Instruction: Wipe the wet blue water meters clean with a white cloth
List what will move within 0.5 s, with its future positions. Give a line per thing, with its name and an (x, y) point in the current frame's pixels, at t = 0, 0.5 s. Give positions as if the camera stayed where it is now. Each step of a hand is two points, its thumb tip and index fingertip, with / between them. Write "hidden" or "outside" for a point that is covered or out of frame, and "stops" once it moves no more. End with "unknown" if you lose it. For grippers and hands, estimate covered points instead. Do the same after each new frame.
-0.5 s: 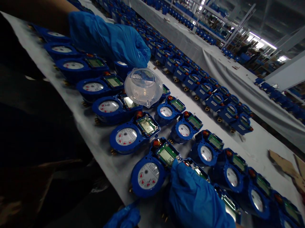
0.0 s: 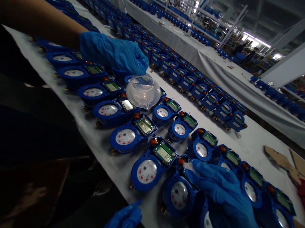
white cloth: (189, 167) outside
right hand: (206, 188)/(201, 174) outside/(207, 221)

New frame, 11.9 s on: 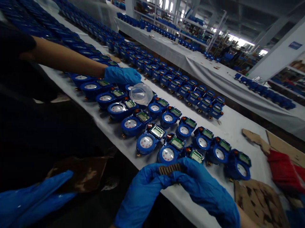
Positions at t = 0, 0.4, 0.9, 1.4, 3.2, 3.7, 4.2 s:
brown corrugated cardboard strip: (170, 169) (172, 175) (173, 182) (177, 177) (153, 197) (165, 179) (164, 169)
left hand: (174, 174)/(172, 170) (174, 192)/(180, 191) (178, 185)/(177, 184) (179, 182)/(177, 178) unknown

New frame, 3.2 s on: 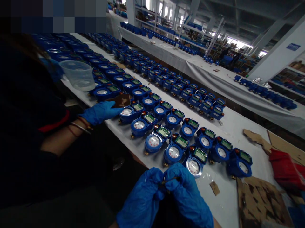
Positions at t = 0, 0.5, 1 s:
brown corrugated cardboard strip: (166, 181) (174, 168) (173, 161)
right hand: (170, 179)/(171, 181) (172, 170)/(172, 168) (176, 164)/(177, 160)

